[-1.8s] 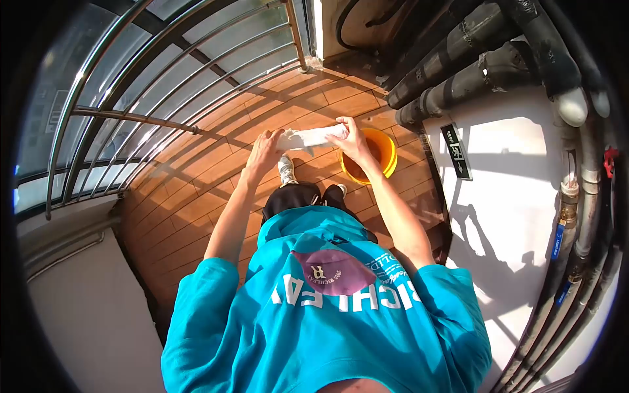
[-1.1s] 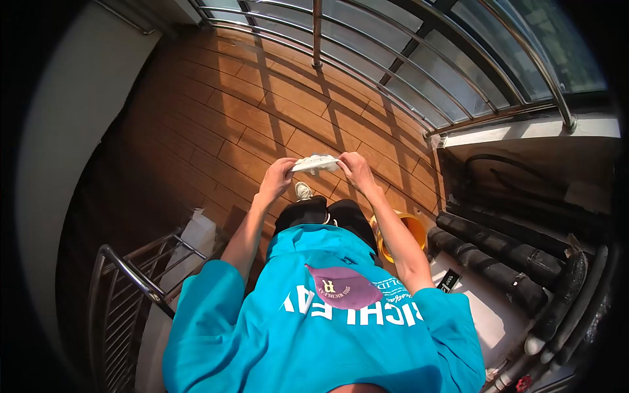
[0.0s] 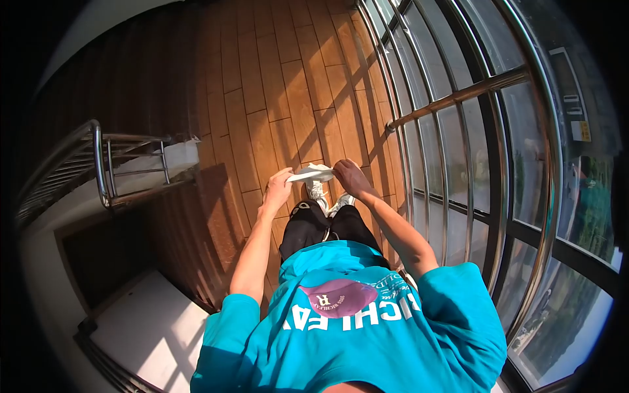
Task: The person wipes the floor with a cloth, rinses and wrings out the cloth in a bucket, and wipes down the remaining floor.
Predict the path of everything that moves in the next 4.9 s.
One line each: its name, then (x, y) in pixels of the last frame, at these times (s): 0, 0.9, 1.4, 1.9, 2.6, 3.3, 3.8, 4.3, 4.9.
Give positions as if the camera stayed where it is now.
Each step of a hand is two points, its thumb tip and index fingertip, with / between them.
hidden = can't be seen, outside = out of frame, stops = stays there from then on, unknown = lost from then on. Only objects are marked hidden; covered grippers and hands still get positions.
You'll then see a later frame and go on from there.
white cleaning cloth: (313, 174) (345, 132) (345, 118) (344, 115) (345, 82) (349, 98) (354, 80) (362, 106) (371, 84)
left hand: (290, 175)/(295, 167) (329, 144)/(331, 142) (331, 117)/(333, 117) (346, 128)/(345, 118) (346, 94)/(344, 85) (350, 110)/(349, 102) (354, 88)/(356, 78) (364, 117)/(365, 106) (370, 94)/(372, 88)
right hand: (335, 169)/(337, 167) (361, 137)/(362, 137) (356, 115)/(356, 116) (348, 125)/(347, 118) (347, 91)/(347, 85) (354, 111)/(354, 104) (355, 90)/(356, 83) (365, 115)/(367, 109) (372, 94)/(373, 89)

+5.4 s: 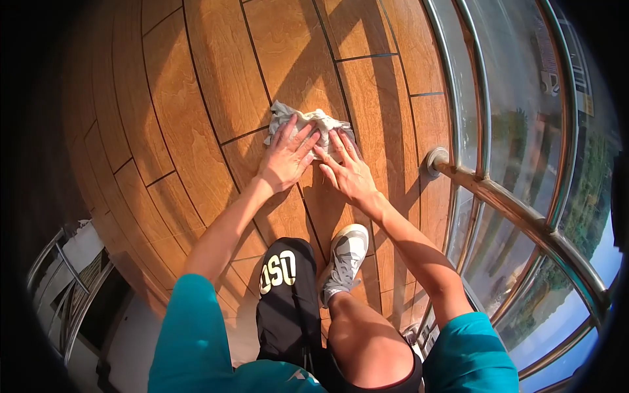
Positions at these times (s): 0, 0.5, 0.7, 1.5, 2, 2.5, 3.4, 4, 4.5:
white cleaning cloth: (312, 130) (235, 125) (254, 154) (202, 164) (171, 153) (153, 84) (160, 188) (109, 145) (147, 226)
left hand: (311, 157)/(316, 133) (249, 149)/(244, 124) (273, 180)/(267, 154) (220, 187)/(212, 166) (180, 167)/(175, 148) (165, 99)/(157, 81) (175, 208)/(168, 189) (115, 154)/(108, 140) (163, 244)/(153, 231)
right hand: (321, 168)/(316, 147) (256, 156)/(246, 139) (280, 189)/(270, 170) (223, 195)/(213, 181) (184, 179)/(172, 161) (165, 104)/(163, 90) (176, 208)/(163, 199) (114, 159)/(113, 145) (161, 244)/(155, 234)

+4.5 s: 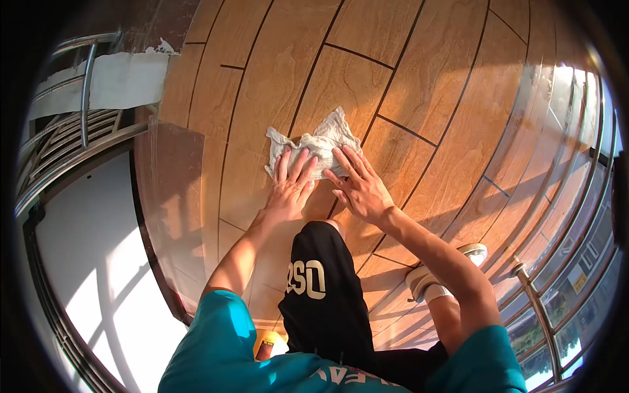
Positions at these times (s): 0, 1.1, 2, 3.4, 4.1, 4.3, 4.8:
white cleaning cloth: (314, 147) (246, 57) (207, 46) (426, 62) (506, 58) (508, 141) (555, 97)
left hand: (310, 183)/(315, 159) (248, 82)/(247, 60) (209, 60)/(208, 43) (426, 72)/(431, 41) (504, 62)/(517, 49) (509, 159)/(518, 133) (556, 102)/(562, 91)
right hand: (334, 192)/(327, 170) (260, 86)/(255, 72) (216, 62)/(218, 55) (426, 69)/(437, 49) (505, 75)/(513, 57) (507, 165)/(514, 142) (555, 108)/(563, 98)

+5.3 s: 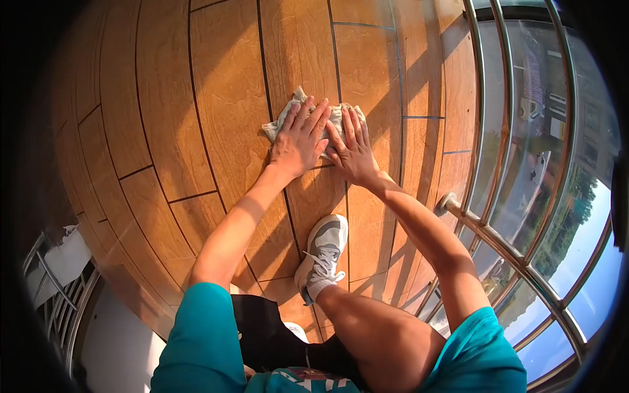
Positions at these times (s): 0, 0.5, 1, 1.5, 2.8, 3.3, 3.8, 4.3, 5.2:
white cleaning cloth: (314, 122) (214, 203) (100, 181) (85, 204) (195, 208) (288, 236) (317, 151) (358, 199) (404, 171)
left hand: (327, 141)/(328, 109) (223, 217)/(210, 191) (107, 186)/(92, 176) (88, 206)/(76, 198) (209, 218)/(186, 199) (291, 244)/(282, 223) (316, 167)/(320, 142) (365, 198)/(377, 175) (409, 174)/(421, 156)
right hand: (328, 150)/(326, 122) (234, 220)/(212, 201) (112, 186)/(98, 179) (90, 207)/(80, 200) (213, 223)/(190, 207) (298, 248)/(287, 233) (321, 177)/(320, 157) (364, 206)/(372, 184) (411, 176)/(420, 157)

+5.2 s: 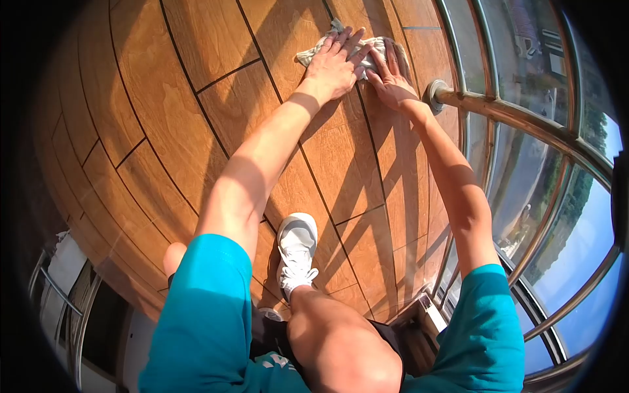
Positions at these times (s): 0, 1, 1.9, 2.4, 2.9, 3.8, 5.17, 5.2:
white cleaning cloth: (356, 54) (254, 179) (412, 170) (457, 146) (339, 226) (310, 207) (362, 234) (365, 238)
left hand: (362, 54)/(370, 30) (258, 170)/(246, 141) (406, 174)/(421, 153) (451, 149)/(462, 134) (324, 239)/(335, 220) (303, 225)/(300, 202) (346, 245)/(360, 227) (349, 250)/(365, 233)
right hand: (368, 58)/(371, 32) (262, 205)/(250, 184) (408, 179)/(422, 165) (450, 156)/(460, 145) (337, 241)/(342, 227) (313, 226)/(311, 209) (353, 247)/(366, 235) (356, 251)/(370, 239)

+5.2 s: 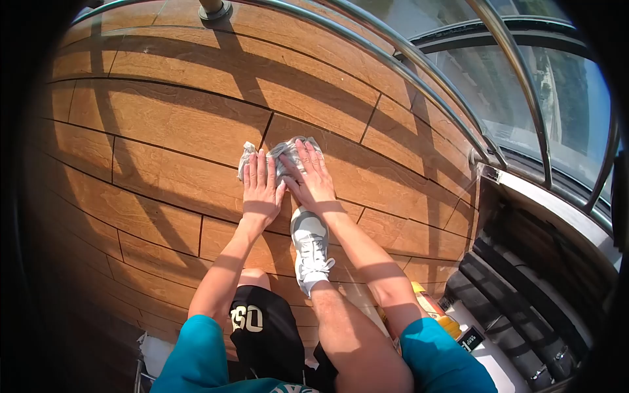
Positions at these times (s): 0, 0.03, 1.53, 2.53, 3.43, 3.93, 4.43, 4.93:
white cleaning cloth: (280, 160) (292, 161) (343, 141) (357, 164) (389, 197) (435, 126) (427, 156) (435, 119)
left hand: (281, 183)/(269, 156) (292, 184)/(282, 156) (338, 161)/(345, 136) (349, 180)/(363, 161) (384, 214)/(393, 193) (430, 135)/(440, 119) (419, 170)/(429, 153) (435, 127)/(435, 109)
right hand: (286, 179)/(281, 156) (296, 179)/(294, 157) (342, 163)/(343, 141) (349, 178)/(357, 159) (383, 213)/(388, 195) (431, 135)/(437, 120) (423, 171)/(431, 155) (437, 126)/(440, 113)

